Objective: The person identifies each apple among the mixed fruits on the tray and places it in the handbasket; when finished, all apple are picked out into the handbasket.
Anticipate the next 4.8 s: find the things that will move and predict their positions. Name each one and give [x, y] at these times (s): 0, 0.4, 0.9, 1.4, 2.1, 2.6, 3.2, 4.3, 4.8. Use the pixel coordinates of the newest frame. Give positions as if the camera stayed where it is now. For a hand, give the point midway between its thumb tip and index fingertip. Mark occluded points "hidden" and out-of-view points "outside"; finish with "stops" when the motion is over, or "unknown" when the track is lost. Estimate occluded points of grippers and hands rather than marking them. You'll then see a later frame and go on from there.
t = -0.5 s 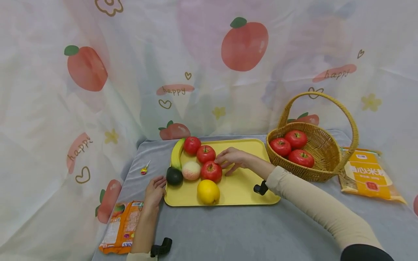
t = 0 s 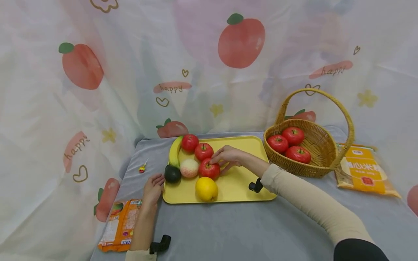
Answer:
large red apple: [209, 169] [209, 169] [210, 169] [212, 164] [220, 157] [228, 151] [241, 146] [267, 137] [278, 135]
right hand: [218, 161] [218, 162] [218, 161] [221, 156] [230, 149] [237, 143] [250, 139] [277, 130] [288, 128]

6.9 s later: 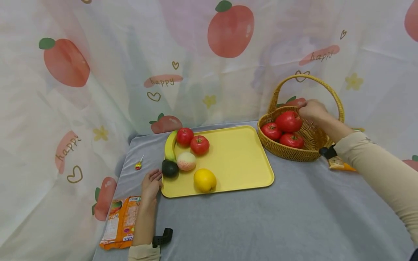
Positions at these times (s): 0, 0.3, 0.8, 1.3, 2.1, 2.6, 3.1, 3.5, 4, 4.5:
large red apple: [289, 122] [288, 122] [287, 122] [293, 122] [304, 127] [306, 130] [308, 133] stops
right hand: [306, 112] [297, 114] [293, 116] [297, 115] [308, 118] unknown

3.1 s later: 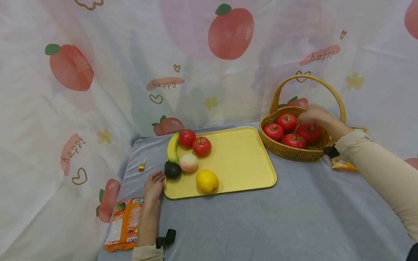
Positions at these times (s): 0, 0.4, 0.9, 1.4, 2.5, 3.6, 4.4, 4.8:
right hand: [307, 121] [292, 115] [274, 121] [252, 130] [229, 137] [217, 139] [213, 138] [210, 139]

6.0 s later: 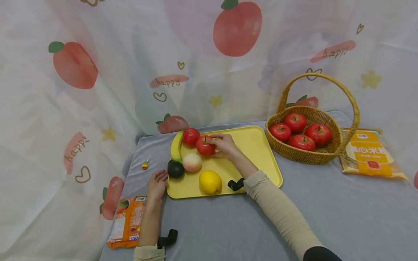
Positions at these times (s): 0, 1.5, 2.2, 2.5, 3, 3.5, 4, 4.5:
red apple with stem: [206, 146] [224, 135] [236, 132] [243, 130] [253, 128] [267, 128] [282, 128] [294, 126]
right hand: [215, 138] [235, 128] [249, 124] [255, 123] [265, 121] [280, 120] [292, 119] [302, 117]

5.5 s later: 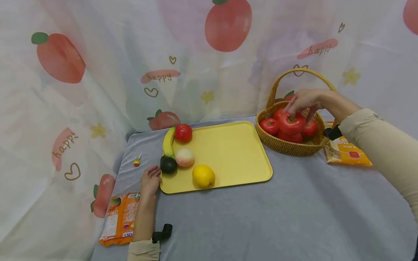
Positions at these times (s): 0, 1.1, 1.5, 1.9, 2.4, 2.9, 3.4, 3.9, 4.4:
red apple with stem: [292, 123] [296, 130] [302, 131] [310, 132] stops
right hand: [293, 116] [298, 125] [303, 127] [310, 127] [313, 124] [304, 117] [282, 118] [260, 117] [242, 117]

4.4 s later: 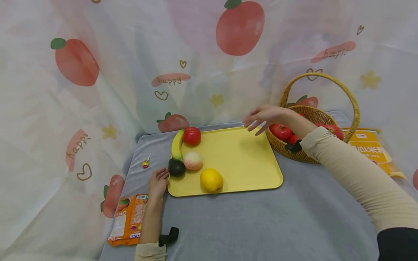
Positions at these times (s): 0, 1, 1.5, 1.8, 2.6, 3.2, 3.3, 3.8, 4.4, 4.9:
small red apple: [192, 136] [192, 136] [192, 136] [192, 136] [192, 136] [192, 137] [192, 138] [195, 138] [201, 140] [206, 138]
right hand: [252, 122] [224, 125] [217, 127] [213, 127] [205, 130] [202, 132] [202, 132] [207, 133] stops

